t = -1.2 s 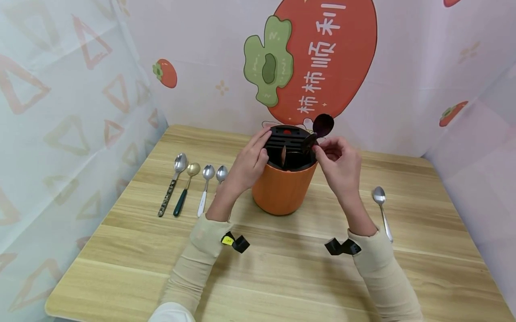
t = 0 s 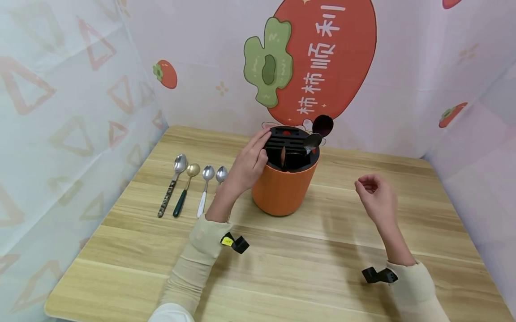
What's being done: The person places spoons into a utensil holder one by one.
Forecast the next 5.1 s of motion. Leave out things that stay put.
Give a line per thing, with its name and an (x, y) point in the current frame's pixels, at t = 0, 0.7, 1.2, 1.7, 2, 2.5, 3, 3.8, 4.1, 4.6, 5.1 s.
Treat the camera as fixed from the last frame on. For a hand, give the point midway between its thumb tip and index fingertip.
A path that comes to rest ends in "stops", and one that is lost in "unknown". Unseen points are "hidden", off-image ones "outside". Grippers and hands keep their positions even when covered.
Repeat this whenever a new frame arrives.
plain silver spoon: (382, 211) (382, 211) (382, 212) (384, 213) (382, 211) (383, 206) (380, 199) (372, 178) (367, 169) (357, 155) (349, 140)
right hand: (355, 182) (382, 194) (382, 212) (382, 218) (381, 217) (381, 210) (377, 199) (369, 179) (363, 171) (353, 157) (345, 142)

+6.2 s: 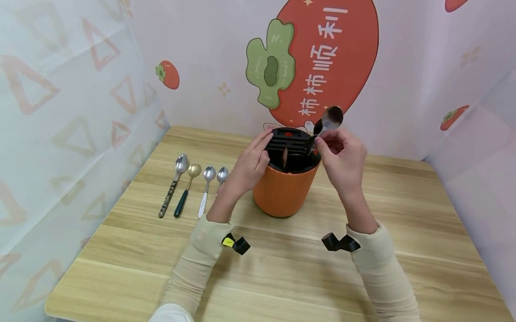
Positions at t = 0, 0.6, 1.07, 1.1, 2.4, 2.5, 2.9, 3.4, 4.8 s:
plain silver spoon: (319, 137) (305, 157) hidden hidden hidden hidden hidden hidden hidden
right hand: (316, 138) (306, 149) (323, 148) (324, 148) (306, 138) stops

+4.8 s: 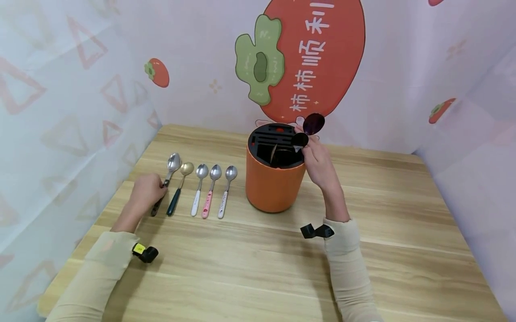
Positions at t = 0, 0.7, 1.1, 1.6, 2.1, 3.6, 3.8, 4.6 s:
spoon with black patterned handle: (166, 182) (161, 177) (163, 170) (179, 164) (196, 158) (234, 118) (238, 109) (266, 116)
left hand: (156, 193) (152, 189) (156, 178) (174, 172) (191, 169) (232, 132) (237, 124) (263, 127)

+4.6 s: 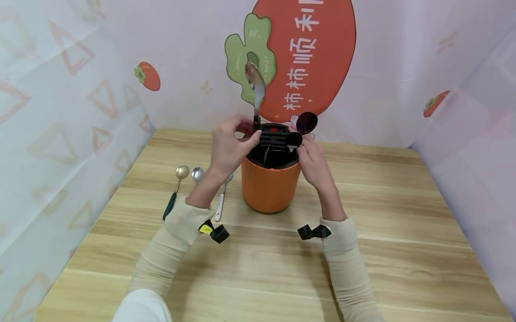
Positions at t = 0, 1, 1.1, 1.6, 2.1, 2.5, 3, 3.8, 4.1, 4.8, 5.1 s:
spoon with black patterned handle: (257, 116) (252, 126) (253, 127) (259, 154) (275, 149) stops
left hand: (254, 127) (251, 134) (252, 135) (244, 142) (220, 153) (204, 162) (194, 179) (188, 195) (187, 200) (188, 198) (190, 190)

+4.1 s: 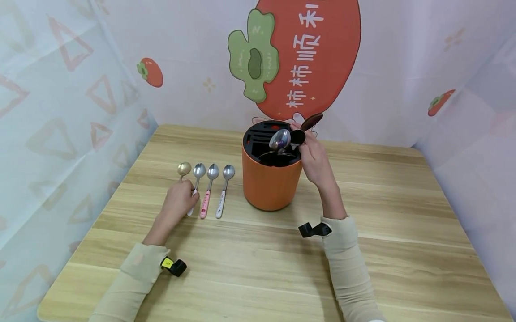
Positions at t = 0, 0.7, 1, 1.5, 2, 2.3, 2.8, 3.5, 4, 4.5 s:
spoon with white handle: (195, 189) (196, 188) (197, 182) (204, 171) (213, 164) (219, 156) (227, 139) (244, 115) (259, 124) (261, 129)
left hand: (189, 196) (190, 195) (192, 186) (198, 177) (208, 169) (215, 162) (226, 146) (244, 123) (256, 132) (258, 138)

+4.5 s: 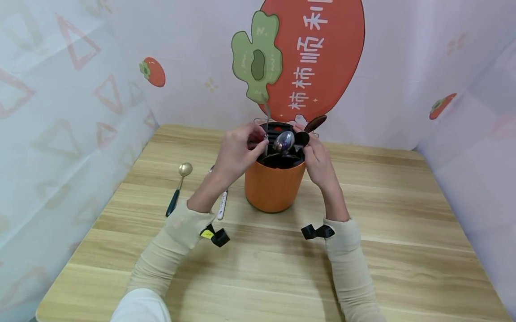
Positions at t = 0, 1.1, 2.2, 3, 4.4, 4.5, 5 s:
left hand: (262, 139) (239, 144) (205, 172) (186, 188) (173, 191) (172, 193) (174, 197)

